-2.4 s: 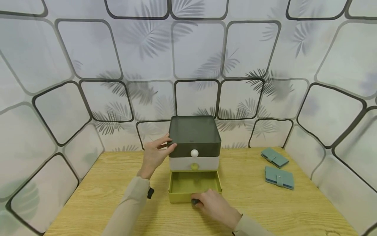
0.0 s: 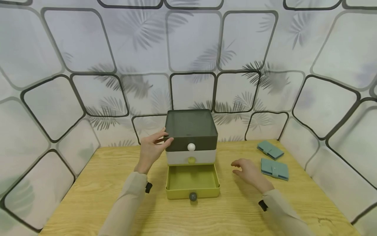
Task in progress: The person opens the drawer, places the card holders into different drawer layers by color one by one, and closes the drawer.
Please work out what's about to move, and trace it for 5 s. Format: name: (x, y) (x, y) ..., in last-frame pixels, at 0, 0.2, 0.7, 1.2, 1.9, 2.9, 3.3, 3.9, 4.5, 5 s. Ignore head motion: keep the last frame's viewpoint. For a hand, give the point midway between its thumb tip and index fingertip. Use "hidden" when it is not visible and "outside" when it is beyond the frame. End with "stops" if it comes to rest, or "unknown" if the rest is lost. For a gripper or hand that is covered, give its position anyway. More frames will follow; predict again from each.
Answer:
teal card holder with snap strap: (275, 169) (275, 169) (275, 169) (270, 167) (272, 169) (267, 170) (259, 167) (244, 166) (231, 169) (217, 172)
right hand: (232, 168) (238, 167) (249, 165) (265, 167) (273, 171) (268, 173) (261, 171) (246, 168) (233, 172) (219, 174)

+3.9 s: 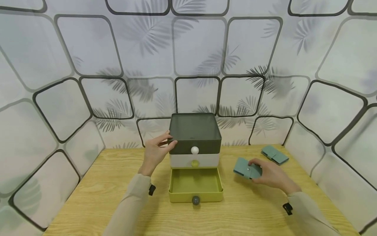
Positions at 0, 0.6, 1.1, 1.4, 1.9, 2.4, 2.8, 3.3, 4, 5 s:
teal card holder with snap strap: (248, 170) (234, 173) (220, 176) (211, 177) (201, 180) (195, 183) stops
right hand: (250, 173) (236, 176) (222, 178) (213, 179) (203, 181) (197, 183) (195, 184) (202, 175) (220, 165) (250, 162)

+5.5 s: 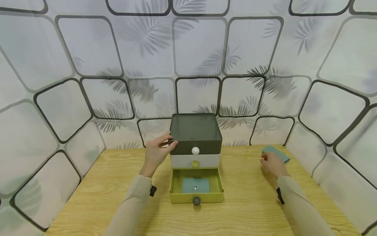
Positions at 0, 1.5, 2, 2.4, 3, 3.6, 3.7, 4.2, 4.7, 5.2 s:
teal card holder with snap strap: (276, 154) (273, 156) (270, 158) (265, 159) (254, 157) (242, 159) (241, 160) (235, 171) (227, 176) (212, 178)
right hand: (261, 158) (274, 162) (271, 165) (269, 165) (257, 162) (246, 164) (245, 166) (240, 174) (233, 179) (217, 180)

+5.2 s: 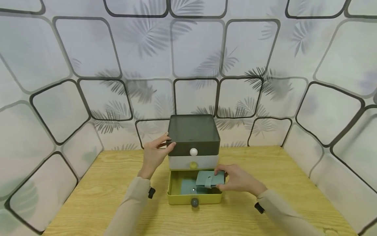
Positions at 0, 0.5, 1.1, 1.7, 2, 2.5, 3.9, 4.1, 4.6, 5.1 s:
yellow-green drawer with dark knob: (194, 187) (194, 187) (194, 187) (194, 187) (194, 187) (194, 187) (195, 188) (194, 185) (194, 180) (193, 178)
teal card holder with snap strap: (210, 179) (199, 179) (195, 179) (196, 180) (197, 178) (197, 178) (197, 178) (197, 178) (197, 178) hidden
right hand: (215, 181) (202, 181) (198, 182) (205, 177) (204, 182) (202, 192) (194, 203) (193, 199) (192, 190) (191, 184)

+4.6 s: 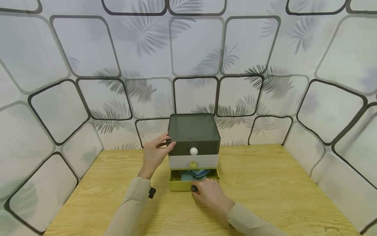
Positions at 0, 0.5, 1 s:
right hand: (192, 189) (192, 183) (191, 179)

